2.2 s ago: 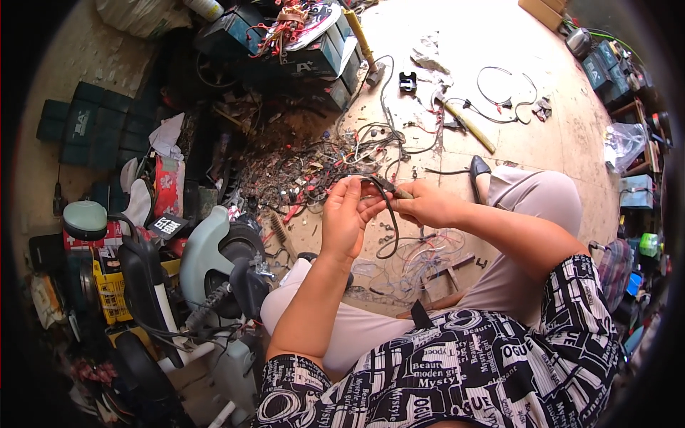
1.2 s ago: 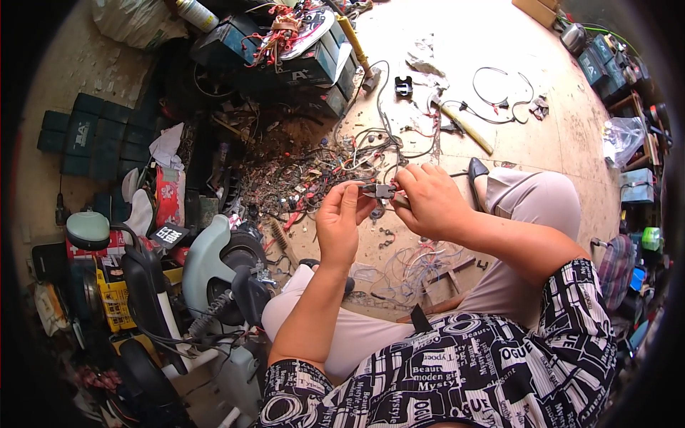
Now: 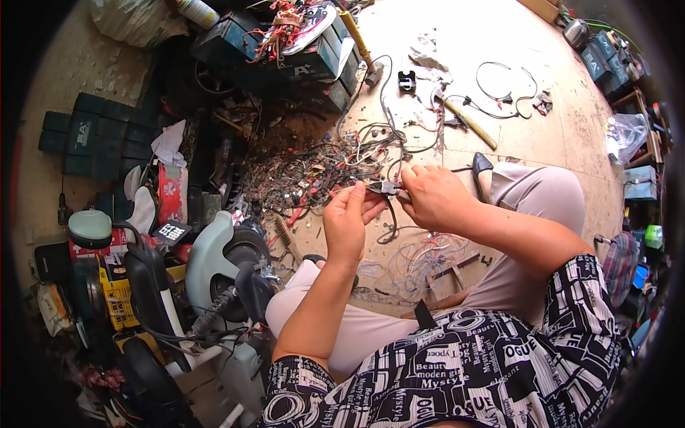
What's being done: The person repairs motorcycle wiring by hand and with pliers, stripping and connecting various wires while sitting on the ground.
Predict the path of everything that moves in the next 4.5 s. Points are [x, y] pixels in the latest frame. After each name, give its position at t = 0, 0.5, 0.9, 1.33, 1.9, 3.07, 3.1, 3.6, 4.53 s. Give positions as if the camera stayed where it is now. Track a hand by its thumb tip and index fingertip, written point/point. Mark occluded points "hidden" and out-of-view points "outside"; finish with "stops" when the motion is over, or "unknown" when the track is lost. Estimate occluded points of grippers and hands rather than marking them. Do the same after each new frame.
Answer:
dark-handled metal pliers: [396, 189] [396, 194] [392, 188] [408, 199] [432, 205] [420, 160] [419, 159] [416, 156] [399, 167]
black sheathed cable: [393, 217] [392, 221] [379, 214] [377, 252] [370, 282] [394, 224] [393, 223] [409, 206] [412, 213]
left hand: [358, 184]/[373, 186] [356, 187]/[371, 190] [360, 181]/[370, 190] [381, 196]/[381, 210] [382, 228]/[387, 243] [382, 184]/[390, 183] [382, 184]/[390, 183] [380, 176]/[375, 185] [375, 185]/[379, 188]
right hand: [405, 196]/[414, 184] [399, 199]/[412, 190] [402, 193]/[408, 185] [416, 205]/[424, 194] [421, 216]/[424, 214] [404, 168]/[402, 173] [404, 169]/[402, 174] [401, 166]/[399, 171] [382, 181]/[385, 185]

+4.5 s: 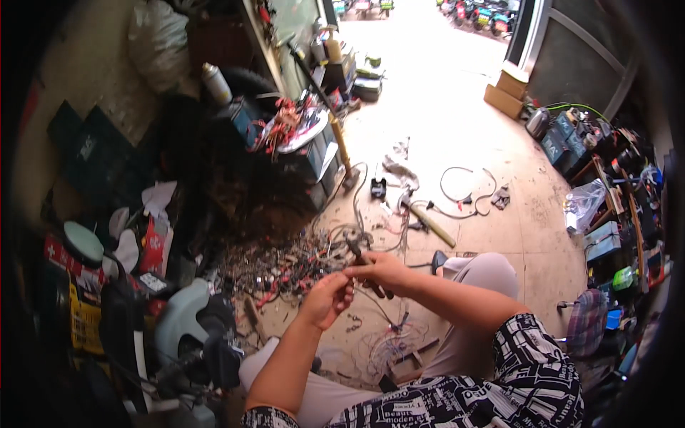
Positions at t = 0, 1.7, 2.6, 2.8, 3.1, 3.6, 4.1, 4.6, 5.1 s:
dark-handled metal pliers: [364, 263] [365, 235] [354, 251] [358, 253] [354, 251] [361, 248] [357, 245] [349, 237] [353, 234]
black sheathed cable: [374, 301] [376, 288] [358, 293] [352, 298] [350, 302] [352, 298] [346, 291] [359, 284] [340, 283]
left hand: [343, 277]/[347, 279] [330, 251]/[345, 268] [346, 275]/[352, 274] [349, 275]/[353, 273] [343, 264]/[351, 275] [339, 258]/[343, 256] [323, 246]/[327, 246] [314, 230]/[321, 234] [316, 231]/[325, 230]
right hand: [350, 273]/[352, 277] [347, 230]/[352, 240] [343, 262]/[344, 261] [342, 257]/[351, 263] [342, 254]/[350, 261] [346, 244]/[355, 259] [341, 239]/[344, 250] [334, 230]/[333, 238] [338, 227]/[340, 236]

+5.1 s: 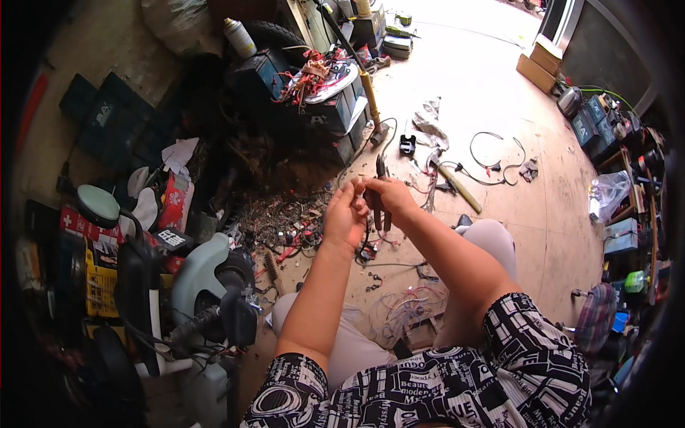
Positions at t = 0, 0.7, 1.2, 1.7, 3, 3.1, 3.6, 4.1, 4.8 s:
dark-handled metal pliers: [382, 187] [373, 198] [380, 204] [390, 205] [388, 196] [384, 201] [401, 204] [386, 182] [485, 124]
black sheathed cable: [366, 238] [388, 248] [383, 255] [382, 261] [396, 241] [398, 244] [398, 251] [397, 259] [456, 194]
left hand: [344, 182]/[353, 181] [368, 214]/[372, 222] [366, 196]/[376, 211] [380, 204]/[377, 215] [356, 217]/[357, 218] [360, 219]/[361, 218] [384, 224]/[389, 226] [371, 209]/[375, 218] [335, 310]/[338, 321]
right hand: [367, 179]/[368, 188] [363, 204]/[373, 207] [368, 190]/[372, 206] [376, 191]/[381, 209] [372, 200]/[373, 201] [368, 212]/[365, 209] [392, 181]/[389, 190] [376, 184]/[380, 188] [490, 127]/[489, 128]

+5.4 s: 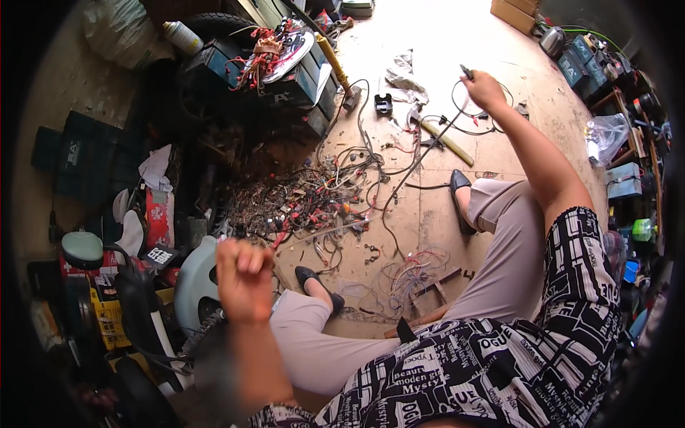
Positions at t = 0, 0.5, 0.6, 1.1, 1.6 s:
dark-handled metal pliers: [471, 77] [365, 203] [355, 198] [392, 133] [383, 222]
black sheathed cable: [420, 158] [331, 248] [326, 253] [351, 251] [373, 248]
thin pale inner wires: [319, 233] [326, 193] [310, 191] [358, 158] [344, 192]
left hand: [228, 246]/[238, 255] [275, 176]/[293, 177] [262, 176]/[283, 164] [356, 182]/[366, 190] [301, 158]/[317, 153]
right hand: [467, 76]/[475, 79] [347, 214]/[338, 210] [341, 209]/[339, 212] [362, 114]/[361, 132] [358, 210]/[362, 219]

